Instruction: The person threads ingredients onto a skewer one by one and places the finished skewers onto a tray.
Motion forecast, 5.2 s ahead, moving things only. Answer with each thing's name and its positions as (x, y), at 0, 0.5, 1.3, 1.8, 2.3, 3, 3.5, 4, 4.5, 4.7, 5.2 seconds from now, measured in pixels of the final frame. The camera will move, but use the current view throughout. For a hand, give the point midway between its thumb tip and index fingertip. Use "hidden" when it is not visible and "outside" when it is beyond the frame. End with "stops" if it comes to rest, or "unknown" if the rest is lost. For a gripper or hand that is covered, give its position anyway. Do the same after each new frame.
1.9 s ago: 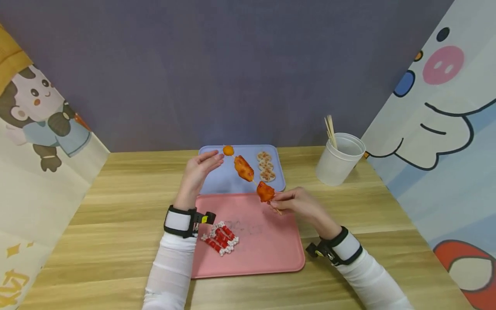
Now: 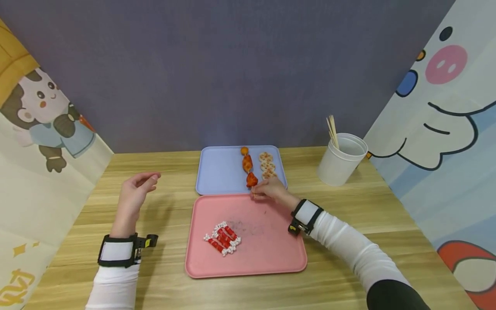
bamboo skewer: hidden hidden hidden hidden hidden hidden hidden (344, 136) (344, 134) (347, 133) (327, 144)
left hand: (156, 174) (156, 174) (161, 175) (184, 172) (201, 169) (211, 166) (211, 166) (215, 163) (224, 162) (228, 161) (248, 163)
right hand: (255, 191) (257, 188) (256, 189) (311, 146) (335, 133) (333, 132) (333, 131) (341, 122) (361, 119) (369, 121) (344, 137)

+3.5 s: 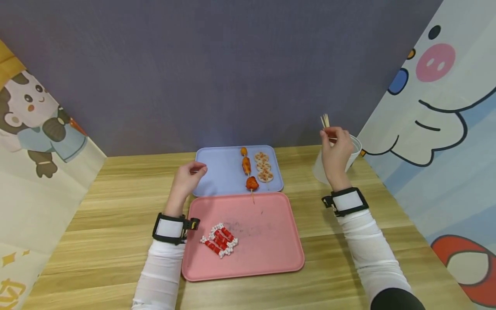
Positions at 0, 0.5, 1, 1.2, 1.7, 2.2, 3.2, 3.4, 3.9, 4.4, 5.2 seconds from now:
bamboo skewer: hidden (338, 135) (338, 133) (342, 131) (322, 143) (294, 161) (282, 169) (281, 169) (248, 144) (243, 154) (251, 160)
left hand: (206, 167) (211, 164) (220, 163) (224, 162) (244, 164) (266, 170) (269, 178) (268, 177) (259, 165) stops
right hand: (328, 129) (335, 121) (355, 117) (363, 120) (339, 136) (313, 152) (302, 160) (302, 158) (294, 161) (287, 180) (287, 189)

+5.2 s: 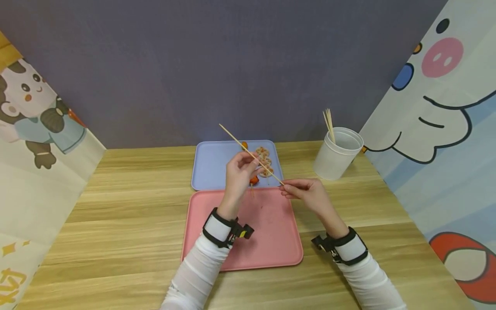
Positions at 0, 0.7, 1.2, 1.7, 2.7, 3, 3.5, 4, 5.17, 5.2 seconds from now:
bamboo skewer: (252, 155) (276, 155) (284, 158) (288, 156) (288, 154) (280, 154) (269, 148) (265, 155) (259, 160) (259, 160)
red and white crab stick: (228, 229) (228, 229) (228, 229) (228, 229) (229, 225) (229, 191) (226, 159) (219, 144) (216, 137) (216, 136)
left hand: (260, 158) (234, 186) (232, 222) (228, 227) (226, 221) (224, 194) (223, 165) (216, 149) (213, 142) (213, 142)
right hand: (287, 185) (313, 181) (320, 182) (323, 182) (323, 181) (315, 176) (307, 171) (306, 174) (303, 178) (303, 178)

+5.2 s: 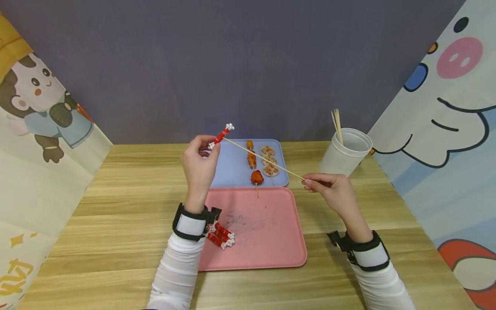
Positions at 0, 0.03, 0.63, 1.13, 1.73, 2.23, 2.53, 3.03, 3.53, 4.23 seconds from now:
bamboo skewer: (264, 159) (264, 159) (266, 160) (265, 162) (260, 159) (261, 156) (262, 156) (263, 154) (263, 154) (284, 164)
red and white crab stick: (222, 135) (222, 135) (224, 137) (224, 139) (241, 146) (261, 157) (266, 160) (277, 168) (278, 169) (298, 176)
left hand: (218, 140) (218, 140) (221, 142) (221, 143) (238, 150) (258, 161) (265, 166) (275, 172) (275, 175) (230, 217)
right hand: (309, 180) (309, 180) (309, 181) (306, 183) (301, 186) (298, 187) (298, 186) (296, 187) (300, 186) (319, 190)

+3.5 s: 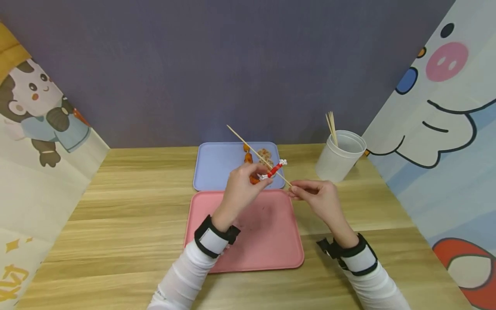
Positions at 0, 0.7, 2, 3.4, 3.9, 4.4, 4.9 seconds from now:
bamboo skewer: (260, 156) (280, 165) (293, 163) (259, 158) stops
red and white crab stick: (274, 171) (294, 177) (306, 175) (277, 169) stops
red and white crab stick: (221, 232) (221, 232) (220, 232) (215, 143) (214, 131) stops
left hand: (271, 176) (227, 219) (215, 230) (211, 148) (210, 138) stops
right hand: (296, 187) (315, 191) (325, 190) (300, 179) (297, 178) (297, 179) (298, 182)

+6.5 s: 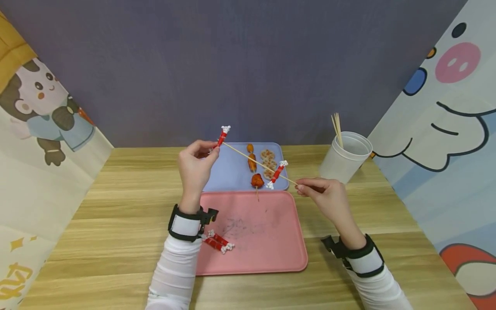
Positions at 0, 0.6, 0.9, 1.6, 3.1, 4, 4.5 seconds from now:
bamboo skewer: (260, 164) (256, 163) (257, 164) (257, 163) (289, 169) (295, 170) (294, 170)
red and white crab stick: (277, 174) (273, 176) (274, 176) (269, 175) (300, 180) (306, 180) (305, 180)
red and white crab stick: (222, 138) (233, 144) (233, 145) (263, 166) (293, 172) (300, 172) (298, 174)
left hand: (218, 145) (230, 151) (232, 154) (259, 172) (223, 208) (215, 237) (216, 235)
right hand: (300, 186) (296, 188) (297, 189) (290, 193) (320, 194) (326, 195) (326, 195)

